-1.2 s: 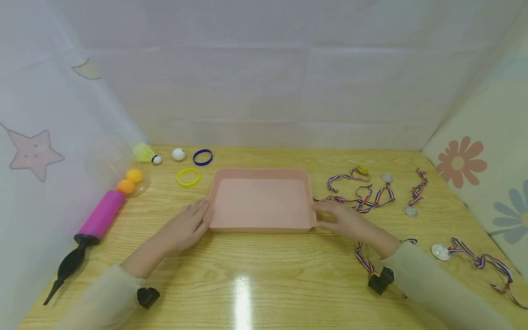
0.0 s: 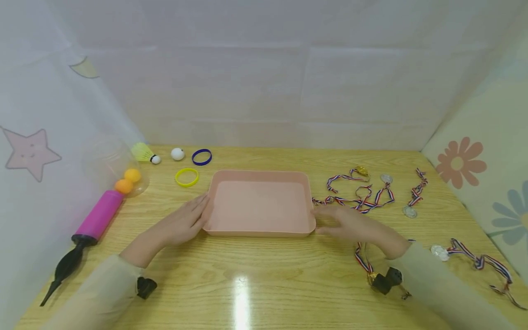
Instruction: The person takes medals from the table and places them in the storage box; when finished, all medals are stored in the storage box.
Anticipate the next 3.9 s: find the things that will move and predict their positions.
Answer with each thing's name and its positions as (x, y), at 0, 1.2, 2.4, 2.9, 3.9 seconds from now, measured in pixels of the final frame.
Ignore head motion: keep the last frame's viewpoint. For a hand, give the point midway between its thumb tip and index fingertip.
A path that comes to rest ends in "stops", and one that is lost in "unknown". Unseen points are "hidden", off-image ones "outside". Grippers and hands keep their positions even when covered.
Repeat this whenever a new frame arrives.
gold medal with striped ribbon: (361, 171) (361, 171) (374, 172) (372, 159) (373, 137)
right hand: (308, 219) (360, 159) (366, 168) (367, 152) (368, 126)

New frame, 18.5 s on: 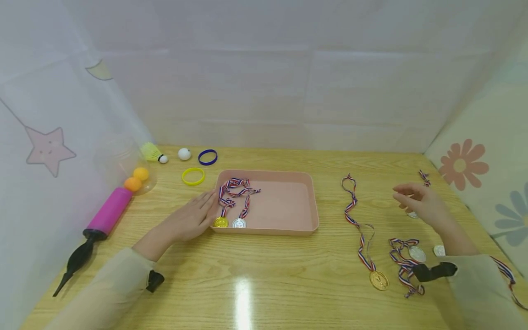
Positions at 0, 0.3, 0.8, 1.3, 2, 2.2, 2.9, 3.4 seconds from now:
silver medal with striped ribbon: (413, 214) (413, 214) (412, 212) (412, 214) (414, 199) (415, 198) (424, 179) hidden

